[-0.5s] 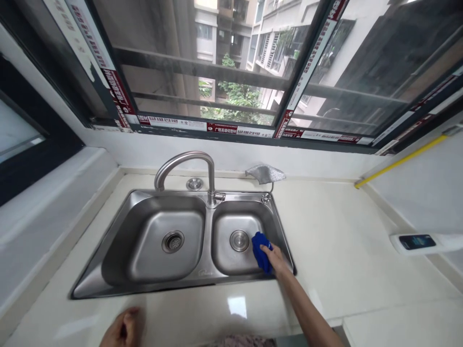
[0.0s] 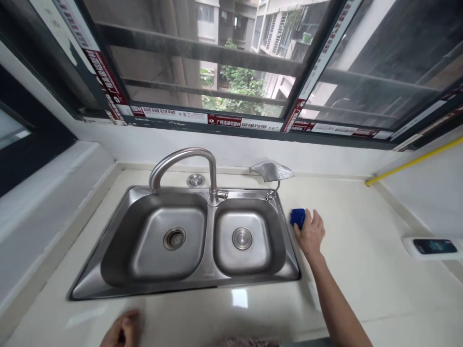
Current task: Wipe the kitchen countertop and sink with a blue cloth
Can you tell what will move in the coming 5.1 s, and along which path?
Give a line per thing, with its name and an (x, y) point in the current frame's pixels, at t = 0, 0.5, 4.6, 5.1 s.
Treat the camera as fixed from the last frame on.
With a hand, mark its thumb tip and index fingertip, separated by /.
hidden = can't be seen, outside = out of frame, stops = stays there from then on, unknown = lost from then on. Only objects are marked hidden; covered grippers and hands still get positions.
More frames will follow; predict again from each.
blue cloth: (297, 218) (304, 228) (279, 199) (320, 247)
right hand: (292, 223)/(298, 212) (242, 245)/(240, 239) (278, 208)/(274, 200) (322, 255)/(319, 242)

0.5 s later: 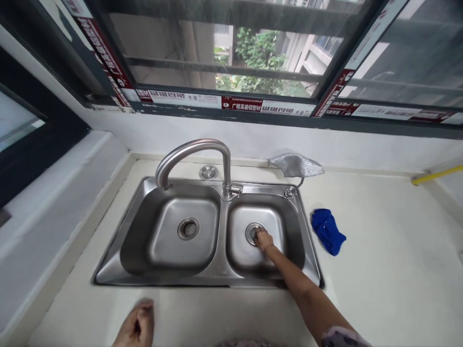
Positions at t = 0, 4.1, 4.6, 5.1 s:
blue cloth: (328, 230) (299, 195) (345, 253) (287, 279)
right hand: (256, 241)/(253, 234) (299, 206)/(294, 197) (349, 264)/(347, 249) (284, 301)/(282, 279)

